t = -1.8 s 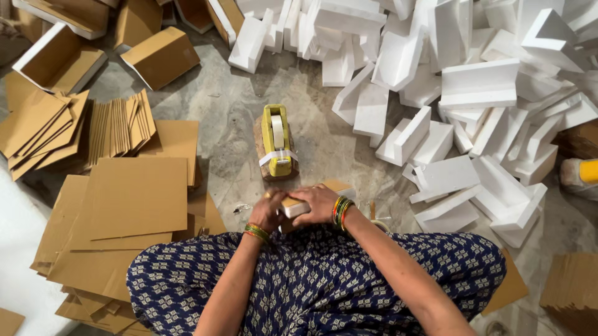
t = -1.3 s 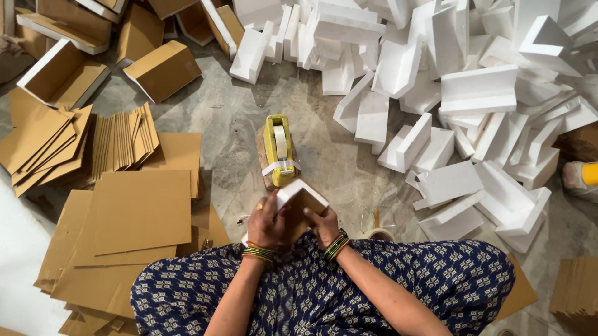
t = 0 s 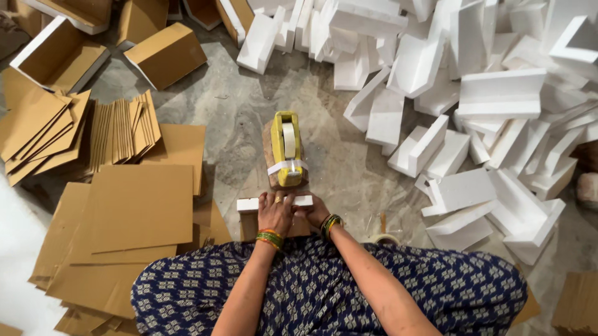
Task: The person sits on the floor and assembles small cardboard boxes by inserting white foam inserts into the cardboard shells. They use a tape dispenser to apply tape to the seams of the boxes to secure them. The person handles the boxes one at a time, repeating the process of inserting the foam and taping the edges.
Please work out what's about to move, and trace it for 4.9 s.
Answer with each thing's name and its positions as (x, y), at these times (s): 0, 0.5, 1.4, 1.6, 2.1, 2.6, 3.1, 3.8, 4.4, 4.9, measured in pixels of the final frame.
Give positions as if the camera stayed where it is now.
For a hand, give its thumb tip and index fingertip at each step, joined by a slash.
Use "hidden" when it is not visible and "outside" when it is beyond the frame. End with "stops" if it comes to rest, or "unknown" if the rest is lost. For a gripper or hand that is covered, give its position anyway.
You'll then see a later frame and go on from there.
white foam corner covered with cardboard: (275, 215) (269, 221) (266, 212) (265, 215) (264, 210) (264, 209) (265, 214) (273, 219) (276, 217) (311, 213)
left hand: (298, 208)/(293, 193) (288, 209)/(284, 196) (286, 204)/(283, 193) (285, 203)/(282, 193) (284, 198)/(281, 188) (289, 204)/(280, 188) (292, 207)/(279, 189) (301, 220)/(290, 204) (285, 211)/(286, 196) (280, 208)/(282, 192)
right hand: (300, 209)/(298, 195) (297, 163)/(295, 163) (300, 222)/(302, 216) (308, 211)/(309, 203) (295, 214)/(297, 211) (293, 206)/(304, 200) (313, 204)/(313, 197) (301, 200)/(304, 203) (310, 212)/(310, 201) (350, 204)/(338, 198)

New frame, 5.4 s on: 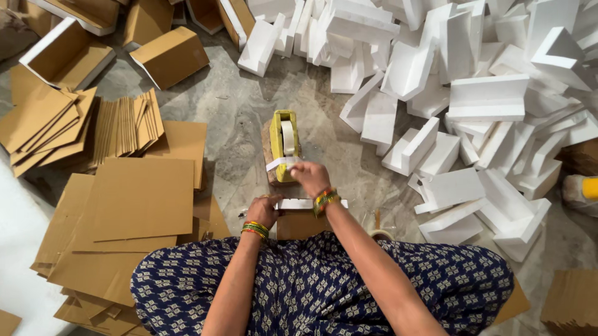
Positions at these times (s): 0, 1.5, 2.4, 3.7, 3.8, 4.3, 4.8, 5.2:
white foam corner covered with cardboard: (308, 217) (310, 214) (317, 196) hidden hidden hidden hidden hidden
white L-shaped foam insert: (379, 121) (379, 121) (379, 121) (377, 109) (368, 131) (304, 172) (268, 168) (270, 171)
large brown cardboard sheet: (145, 199) (145, 199) (145, 199) (145, 199) (135, 198) (123, 152) (228, 147) (271, 126)
left hand: (281, 211)/(283, 196) (292, 214)/(285, 195) (293, 204)/(281, 205) (200, 196)/(174, 174) (176, 195)/(151, 173) (112, 190)/(117, 194) (249, 205)/(224, 176) (259, 216)/(248, 179)
right hand: (293, 173)/(291, 170) (288, 198)/(298, 191) (338, 192)/(331, 175) (383, 123)/(388, 105) (381, 128)/(387, 110) (339, 178)/(334, 164) (305, 187)/(307, 174) (302, 187)/(302, 181)

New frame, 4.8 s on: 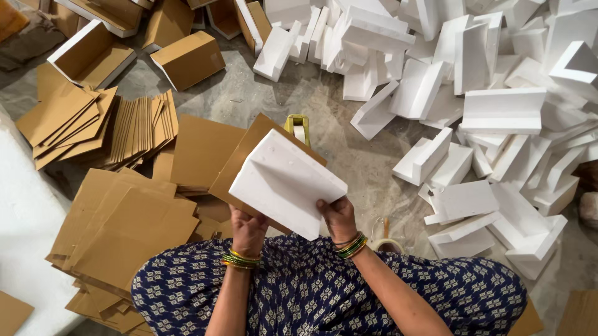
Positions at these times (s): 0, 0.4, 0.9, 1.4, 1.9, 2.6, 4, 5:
white L-shaped foam insert: (286, 183) (287, 186) (284, 202) (279, 200) (302, 214) (299, 220) (296, 220) (309, 212)
large brown cardboard sheet: (245, 159) (288, 140) (308, 169) hidden hidden hidden hidden hidden
large brown cardboard sheet: (207, 152) (207, 152) (207, 152) (207, 152) (207, 152) (209, 163) (222, 165) (222, 165)
small folded cardboard liner: hidden hidden hidden hidden hidden hidden (171, 147) (302, 234)
left hand: (263, 217)/(241, 187) (272, 228)/(264, 191) (280, 219)/(275, 207) (276, 210)/(266, 198) (280, 216)/(276, 215) (215, 181)/(206, 180) (176, 167)/(167, 159) (288, 230)/(278, 211)
right hand: (319, 203)/(322, 190) (316, 203)/(316, 196) (345, 185)/(339, 171) (298, 227)/(309, 196) (316, 210)/(316, 195) (307, 213)/(303, 200) (309, 214)/(306, 200) (328, 194)/(315, 191)

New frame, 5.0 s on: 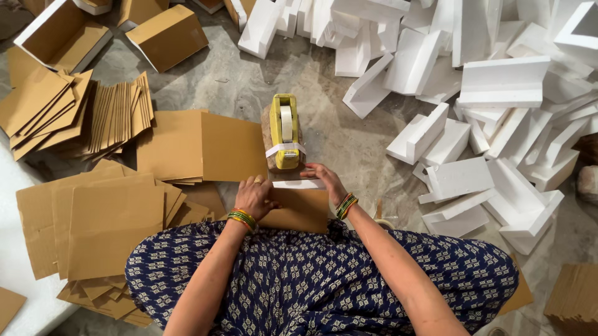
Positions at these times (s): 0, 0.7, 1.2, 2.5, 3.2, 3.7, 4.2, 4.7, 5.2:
white L-shaped foam insert: (299, 187) (294, 181) (292, 186) (275, 185) (270, 193) (274, 192) stops
small folded cardboard liner: (293, 209) (297, 201) (293, 205) (278, 203) (276, 211) stops
left hand: (279, 206)/(268, 187) (285, 199)/(278, 169) (279, 191)/(279, 176) (292, 187)/(290, 173) (289, 199)/(288, 185) (297, 201)/(287, 187) (299, 201)/(287, 189) (297, 194)/(294, 175) (293, 201)/(288, 180)
right hand: (318, 168)/(305, 165) (310, 199)/(311, 185) (312, 191)/(304, 176) (297, 193)/(302, 179) (303, 194)/(303, 190) (300, 208)/(306, 203) (310, 170)/(311, 170) (301, 179)/(299, 174) (300, 200)/(303, 185)

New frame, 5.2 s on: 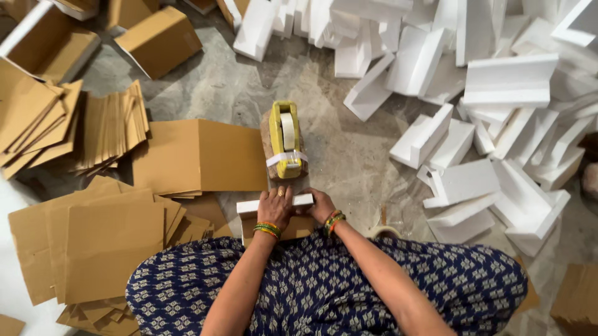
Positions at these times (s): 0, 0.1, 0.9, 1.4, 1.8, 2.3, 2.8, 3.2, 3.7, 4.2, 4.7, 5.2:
white L-shaped foam insert: (275, 203) (292, 205) (300, 201) (307, 202) (310, 203) (311, 201) (312, 203) (312, 202) (314, 200) (312, 199) (295, 186) (276, 201)
large brown cardboard sheet: hidden hidden hidden hidden hidden hidden hidden hidden hidden hidden (283, 189) (299, 212)
small folded cardboard liner: (278, 226) (299, 227) (302, 221) (309, 221) (312, 222) (312, 220) (314, 222) (313, 221) (309, 223) (304, 219) (299, 210) hidden
left hand: (292, 213)/(286, 191) (287, 214)/(283, 198) (279, 211)/(274, 197) (275, 209)/(278, 197) (280, 209)/(281, 197) (280, 210)/(280, 194) (281, 214)/(285, 196) (288, 212)/(284, 197) (289, 211)/(281, 198) (289, 211)/(286, 195) (285, 205)/(278, 177) (285, 199)/(284, 181)
right hand: (300, 210)/(301, 194) (311, 208)/(311, 194) (288, 158)/(290, 156) (281, 222)/(281, 215) (288, 222)/(288, 214) (289, 226)/(288, 217) (288, 222)/(292, 219) (296, 221)/(298, 216) (284, 187)/(290, 188) (289, 192)/(300, 190) (300, 198)/(303, 181) (313, 177)/(320, 166)

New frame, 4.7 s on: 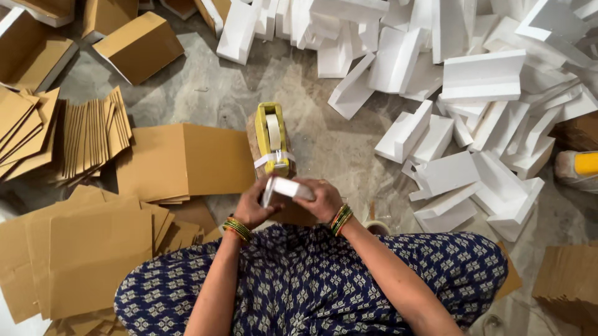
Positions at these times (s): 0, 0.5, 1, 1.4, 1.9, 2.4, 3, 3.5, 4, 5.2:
white L-shaped foam insert: (288, 189) (270, 205) (260, 209) (260, 207) (259, 207) (261, 208) (266, 208) (300, 201) (297, 199) (309, 201)
large brown cardboard sheet: (277, 193) (294, 215) (268, 229) (270, 231) (267, 231) (267, 227) (270, 229) (298, 221) (301, 219) (309, 222)
left hand: (279, 208)/(271, 181) (279, 202)/(277, 184) (281, 209)/(280, 197) (284, 210)/(276, 197) (287, 213)/(274, 202) (287, 212)/(276, 197) (287, 216)/(279, 201) (271, 209)/(269, 194) (274, 209)/(276, 200) (285, 213)/(280, 200)
right hand: (294, 201)/(296, 184) (306, 180)/(312, 168) (286, 178)/(289, 173) (292, 217)/(294, 212) (306, 208)/(313, 201) (284, 189)/(291, 193) (300, 212)/(294, 201) (327, 203)/(319, 192) (276, 153)/(280, 157) (296, 202)/(299, 202)

